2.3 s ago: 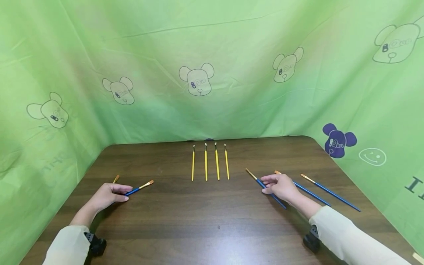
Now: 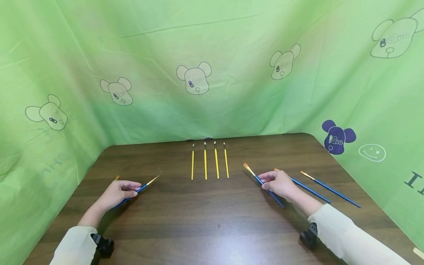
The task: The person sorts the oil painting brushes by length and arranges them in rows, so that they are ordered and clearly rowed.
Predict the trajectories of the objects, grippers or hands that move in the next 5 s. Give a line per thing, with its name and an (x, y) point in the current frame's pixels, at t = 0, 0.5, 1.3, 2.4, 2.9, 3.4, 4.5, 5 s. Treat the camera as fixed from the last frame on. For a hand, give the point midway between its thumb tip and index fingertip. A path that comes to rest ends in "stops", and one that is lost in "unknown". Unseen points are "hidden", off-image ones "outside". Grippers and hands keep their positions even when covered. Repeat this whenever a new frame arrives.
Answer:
blue-handled paintbrush: (140, 190) (150, 192) (171, 199) (203, 204) (205, 206) stops
wide blue-handled paintbrush: (263, 185) (258, 187) (247, 192) (229, 201) (225, 205) stops
left hand: (151, 189) (164, 189) (185, 195) (216, 199) (217, 202) stops
right hand: (272, 183) (267, 185) (255, 190) (238, 198) (234, 202) stops

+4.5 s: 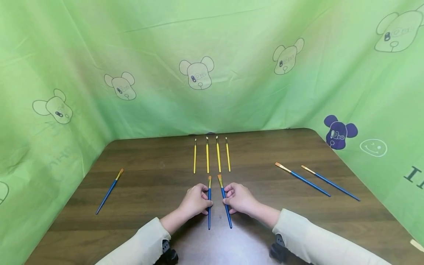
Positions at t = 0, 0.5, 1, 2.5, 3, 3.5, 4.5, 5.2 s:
left hand: (222, 197) (222, 197) (222, 196) (216, 193) (195, 191) (171, 186) (122, 177) (122, 181)
right hand: (234, 198) (234, 197) (234, 197) (240, 194) (260, 187) (281, 177) (330, 165) (339, 172)

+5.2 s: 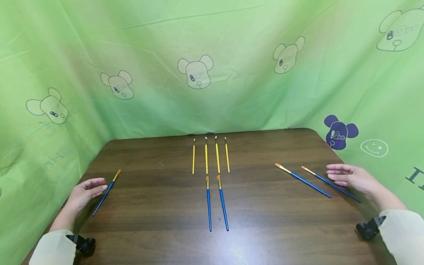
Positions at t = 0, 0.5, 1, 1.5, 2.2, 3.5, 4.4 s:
blue-handled paintbrush: (107, 191) (107, 191) (108, 192) (108, 192) (108, 190) (121, 187) (159, 189)
thin blue-handled paintbrush: (330, 183) (330, 183) (330, 184) (330, 183) (330, 183) (329, 179) (298, 181)
left hand: (120, 183) (122, 184) (123, 186) (122, 187) (121, 187) (134, 182) (174, 182)
right hand: (340, 173) (337, 177) (334, 179) (333, 180) (334, 179) (333, 173) (302, 173)

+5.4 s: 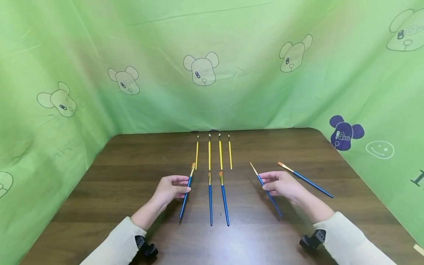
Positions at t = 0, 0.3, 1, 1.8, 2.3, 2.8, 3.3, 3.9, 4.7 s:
blue-handled paintbrush: (188, 190) (191, 193) (194, 196) stops
thin blue-handled paintbrush: (266, 189) (261, 192) (243, 197) (240, 198) stops
left hand: (201, 185) (205, 187) (207, 191) stops
right hand: (272, 183) (267, 185) (251, 192) (248, 194) (248, 194) (248, 193) (249, 192) (249, 192) (272, 181)

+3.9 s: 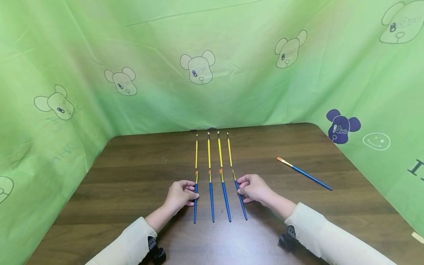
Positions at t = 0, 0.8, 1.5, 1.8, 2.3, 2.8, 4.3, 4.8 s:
blue-handled paintbrush: (303, 173) (303, 173) (303, 173) (303, 173) (303, 173) (303, 173) (279, 179) (262, 186)
right hand: (249, 188) (271, 177) (303, 162) (310, 164) (309, 168) (308, 170) (286, 173) (270, 180)

